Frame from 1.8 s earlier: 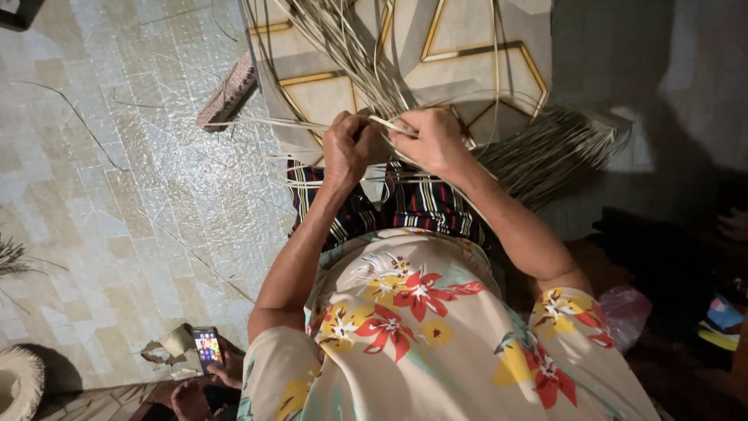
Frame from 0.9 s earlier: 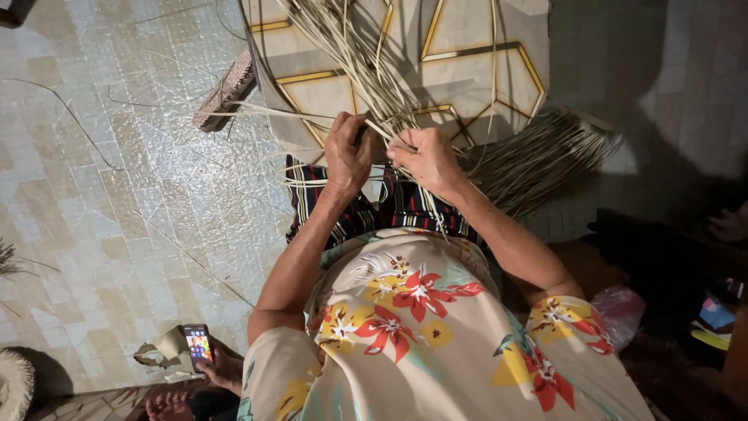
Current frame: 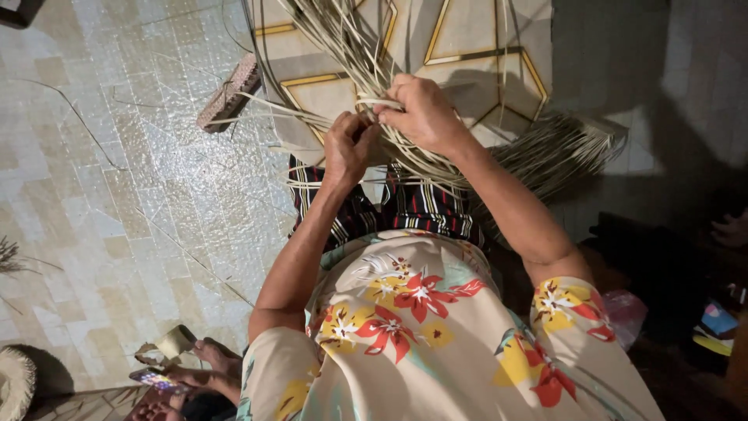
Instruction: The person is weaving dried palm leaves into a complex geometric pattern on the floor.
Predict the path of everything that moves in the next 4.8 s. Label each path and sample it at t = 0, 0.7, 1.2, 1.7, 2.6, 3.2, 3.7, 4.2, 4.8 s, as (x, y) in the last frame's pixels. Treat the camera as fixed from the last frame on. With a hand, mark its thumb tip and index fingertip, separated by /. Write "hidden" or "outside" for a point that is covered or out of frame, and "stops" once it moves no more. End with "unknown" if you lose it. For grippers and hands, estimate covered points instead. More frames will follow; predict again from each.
right hand: (378, 117)/(393, 122) (378, 135)/(386, 132) (392, 134)/(398, 130) (391, 141)/(398, 139) (379, 117)/(398, 116) (368, 116)/(378, 110) (397, 120)/(408, 118) (392, 144)/(405, 149) (387, 134)/(394, 142)

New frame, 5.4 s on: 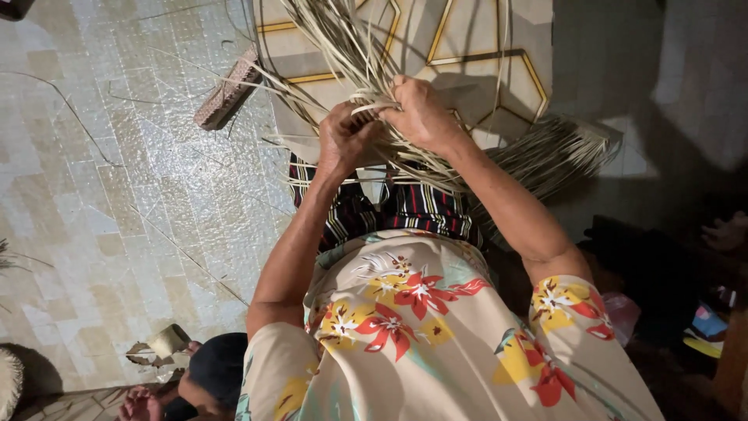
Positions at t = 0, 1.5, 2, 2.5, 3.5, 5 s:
bunch of partly woven palm strips: (374, 103) (382, 108) (378, 101) (382, 116) (378, 109) (376, 114)
left hand: (374, 120)/(371, 124) (375, 122)/(373, 119) (370, 118)/(374, 120) (373, 116)/(370, 121) (378, 114)/(377, 113) (353, 137)/(350, 132)
right hand: (380, 113)/(392, 114) (383, 135)/(391, 140) (397, 112)/(405, 109) (386, 152)/(401, 131) (400, 151)/(396, 147) (388, 136)/(377, 129)

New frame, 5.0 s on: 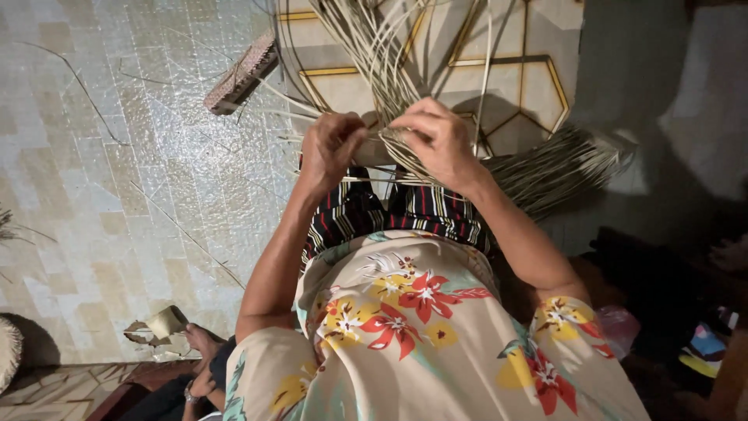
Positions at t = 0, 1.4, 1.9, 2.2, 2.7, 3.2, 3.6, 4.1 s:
left hand: (368, 134)/(365, 129) (381, 123)/(378, 126) (364, 137)/(360, 149) (390, 154)/(382, 137) (385, 127)/(375, 138) (378, 125)/(372, 139) (378, 127)/(371, 140) (399, 134)/(389, 142)
right hand: (404, 136)/(393, 128) (533, 135)/(559, 124) (417, 139)/(426, 131) stops

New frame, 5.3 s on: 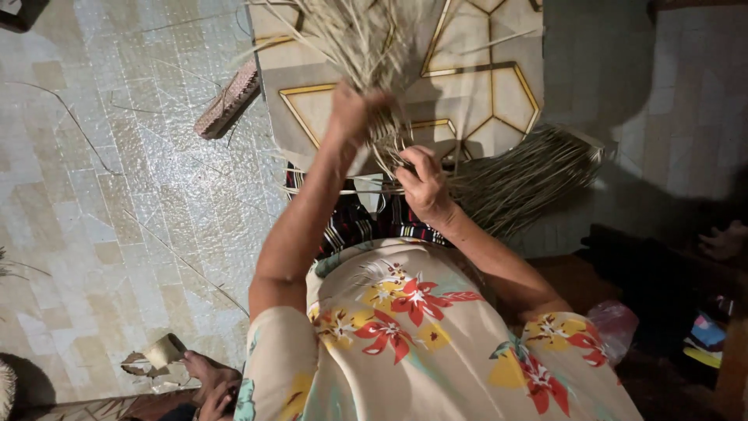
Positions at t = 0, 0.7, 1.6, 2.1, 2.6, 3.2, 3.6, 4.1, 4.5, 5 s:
bunch of partly woven palm strips: (379, 103) (379, 111) (384, 122) stops
single thin palm strip: hidden hidden (378, 182) (379, 192) (393, 183) (385, 191) (392, 199) (369, 187) (375, 219) (382, 186)
left hand: (394, 96)/(369, 70) (299, 117)/(279, 116) (368, 191)/(368, 186) (385, 205)/(384, 203) (332, 165)/(334, 165) (361, 184)/(349, 156) (396, 184)/(389, 205) (330, 139)/(327, 153) (312, 131)/(288, 134) (393, 201)/(393, 197)
right hand: (396, 167)/(396, 169) (395, 158)/(398, 150) (419, 179)/(415, 174) (392, 202)/(391, 202) (461, 214)/(465, 223) (446, 214)/(446, 220) (392, 219)/(393, 223) (412, 243)/(405, 245) (423, 234)/(419, 230) (400, 196)/(393, 194)

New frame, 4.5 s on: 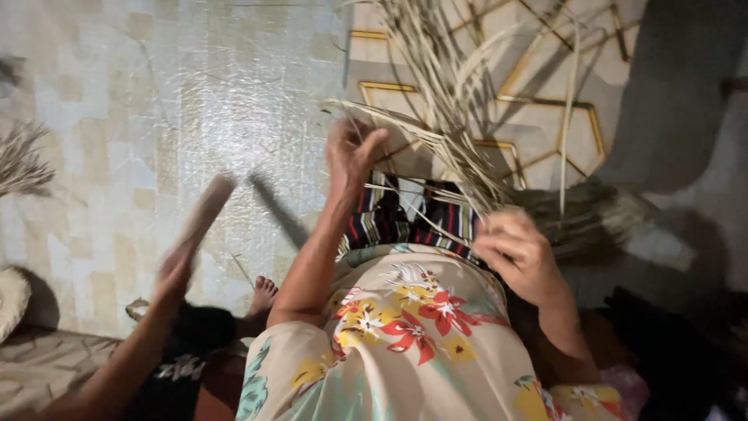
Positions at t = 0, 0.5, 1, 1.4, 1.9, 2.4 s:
single thin palm strip: (430, 222) (443, 193) (416, 182) (401, 173) (435, 149) (433, 146)
left hand: (386, 128)/(363, 125) (450, 209)/(450, 206) (402, 190)/(398, 196) (393, 171)/(398, 177) (435, 153)/(432, 148) (436, 150)/(432, 151)
right hand: (475, 247)/(471, 243) (457, 207)/(451, 203) (546, 128)/(547, 134) (591, 93)/(607, 65) (447, 177)/(468, 155) (447, 175)/(466, 159)

